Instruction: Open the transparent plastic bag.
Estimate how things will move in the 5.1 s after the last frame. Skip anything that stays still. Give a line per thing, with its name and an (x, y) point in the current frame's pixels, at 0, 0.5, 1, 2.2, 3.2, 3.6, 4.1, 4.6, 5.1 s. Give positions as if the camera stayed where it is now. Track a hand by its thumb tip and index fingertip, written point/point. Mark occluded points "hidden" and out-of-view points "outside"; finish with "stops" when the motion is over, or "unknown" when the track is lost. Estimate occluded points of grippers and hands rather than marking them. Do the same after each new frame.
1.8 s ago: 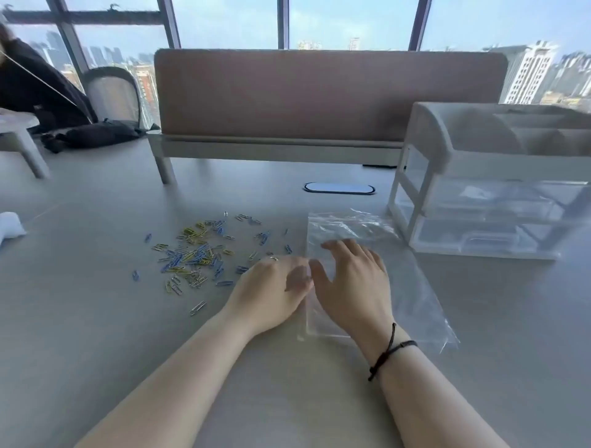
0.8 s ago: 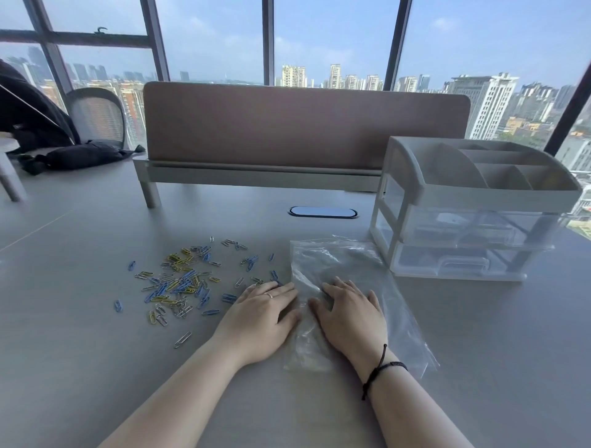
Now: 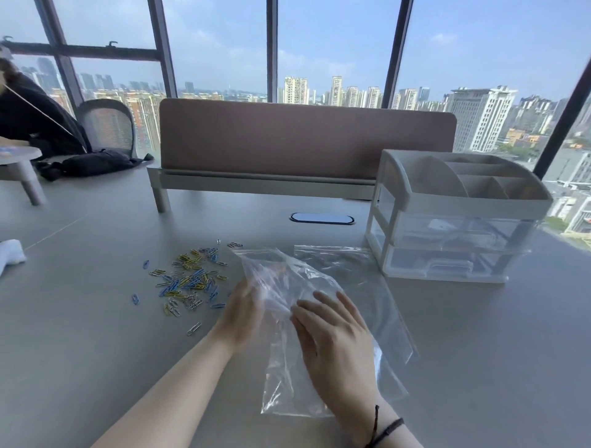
transparent zip plastic bag: (300, 333) (291, 355) outside outside outside outside outside outside outside
left hand: (273, 285)/(286, 280) (236, 284)/(254, 287) (214, 367)/(229, 341) outside outside outside outside outside outside
right hand: (299, 315)/(296, 319) (266, 375)/(273, 367) (291, 346)/(291, 328) outside outside outside outside outside outside

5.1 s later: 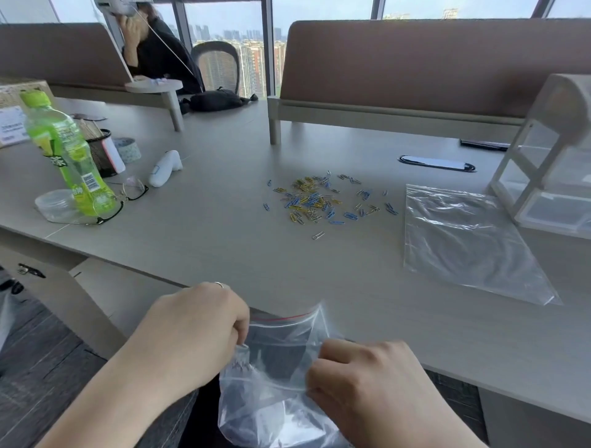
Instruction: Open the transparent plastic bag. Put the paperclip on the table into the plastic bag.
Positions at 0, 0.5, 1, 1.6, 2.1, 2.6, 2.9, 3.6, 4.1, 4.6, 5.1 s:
transparent zip plastic bag: (275, 383) (286, 376) (291, 379) (292, 353) (292, 366) (284, 363) (286, 369) (284, 355) (283, 346) (283, 345) (288, 336)
pile of colored paperclips: (312, 200) (312, 200) (312, 200) (312, 200) (312, 200) (312, 200) (312, 200) (311, 201) (301, 207) stops
left hand: (236, 316)/(249, 329) (278, 409)/(272, 405) (297, 383)/(286, 360) (271, 367)/(259, 372) (278, 365)/(263, 367) (271, 370)/(272, 366) (276, 354)/(278, 354) unknown
right hand: (318, 395)/(334, 390) (287, 399)/(315, 418) (308, 406)/(307, 385) (326, 385)/(328, 383) (329, 386)/(319, 366) (328, 392)/(322, 380) (312, 378)/(308, 357) (324, 199)/(345, 193) (293, 247)/(294, 221) (370, 219)/(385, 205) (337, 191)/(370, 192)

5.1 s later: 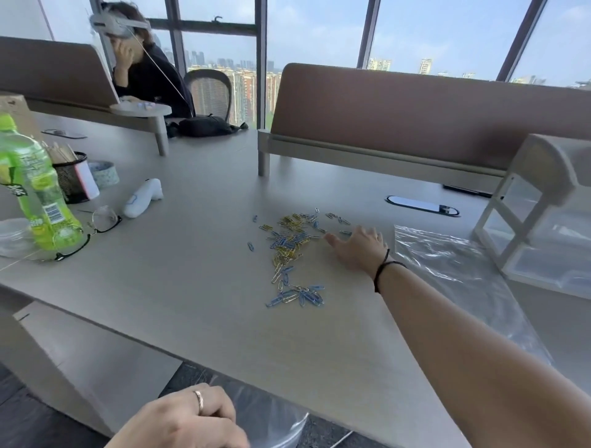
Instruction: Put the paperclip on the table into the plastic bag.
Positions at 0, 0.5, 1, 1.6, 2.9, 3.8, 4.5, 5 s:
transparent zip plastic bag: (268, 418) (263, 418) outside outside outside (243, 439) hidden hidden
pile of colored paperclips: (292, 249) (291, 250) (284, 257) (279, 250) (279, 250) (279, 250) hidden hidden
left hand: outside outside outside outside/(245, 443) (227, 436)/(226, 431) (228, 435)/(226, 433) unknown
right hand: (325, 234)/(359, 234) (305, 253)/(308, 251) (286, 290)/(272, 311) (260, 303)/(219, 359) (250, 306)/(211, 365) (269, 264)/(237, 306) unknown

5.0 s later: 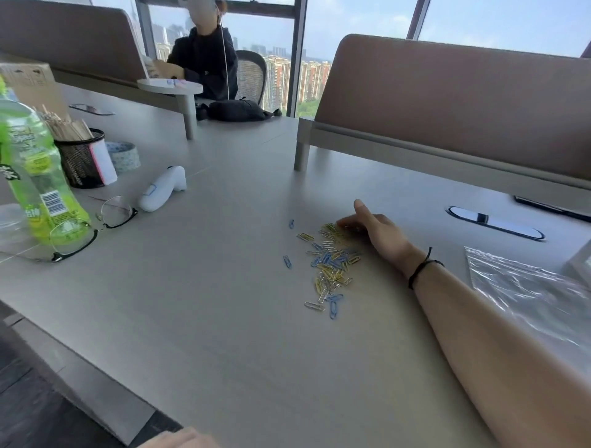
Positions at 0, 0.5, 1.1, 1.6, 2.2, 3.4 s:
pile of colored paperclips: hidden (330, 289) (318, 373) outside (260, 445) (260, 445)
transparent zip plastic bag: (540, 309) (579, 394) outside stops

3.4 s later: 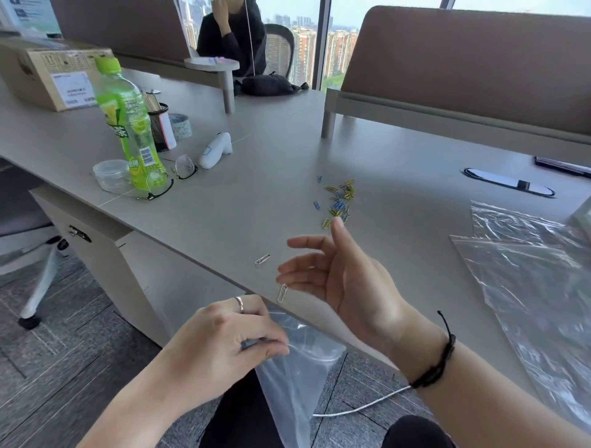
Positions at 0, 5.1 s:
transparent zip plastic bag: (297, 377) (312, 339)
pile of colored paperclips: (339, 203) (322, 283)
left hand: (286, 348)/(287, 349) (301, 392)/(286, 370)
right hand: (330, 218)/(287, 245) (302, 229)/(283, 261)

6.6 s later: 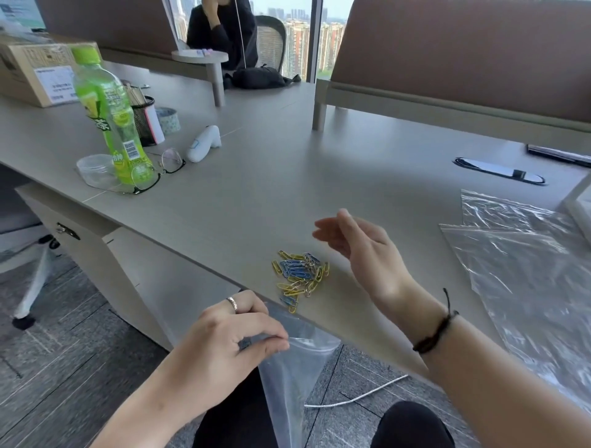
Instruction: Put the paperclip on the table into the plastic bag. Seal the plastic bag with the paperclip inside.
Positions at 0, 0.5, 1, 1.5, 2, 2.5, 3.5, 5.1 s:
transparent zip plastic bag: (295, 374) (289, 372) (285, 372) (281, 368) (280, 370) (280, 370) outside (548, 212)
pile of colored paperclips: (299, 273) (289, 283) (279, 267) (283, 275) (281, 310) hidden hidden (580, 324)
left hand: (288, 343)/(291, 340) (280, 335)/(283, 333) (277, 337)/(280, 335) (275, 335)/(278, 334) (273, 331)/(274, 331) (272, 336)/(276, 334) (180, 388)/(169, 388) (548, 19)/(493, 29)
right hand: (339, 211)/(314, 226) (317, 238)/(292, 265) (314, 235)/(281, 266) (276, 205)/(252, 233) (274, 233)/(246, 246) (324, 220)/(281, 229) (329, 405)/(326, 392) outside

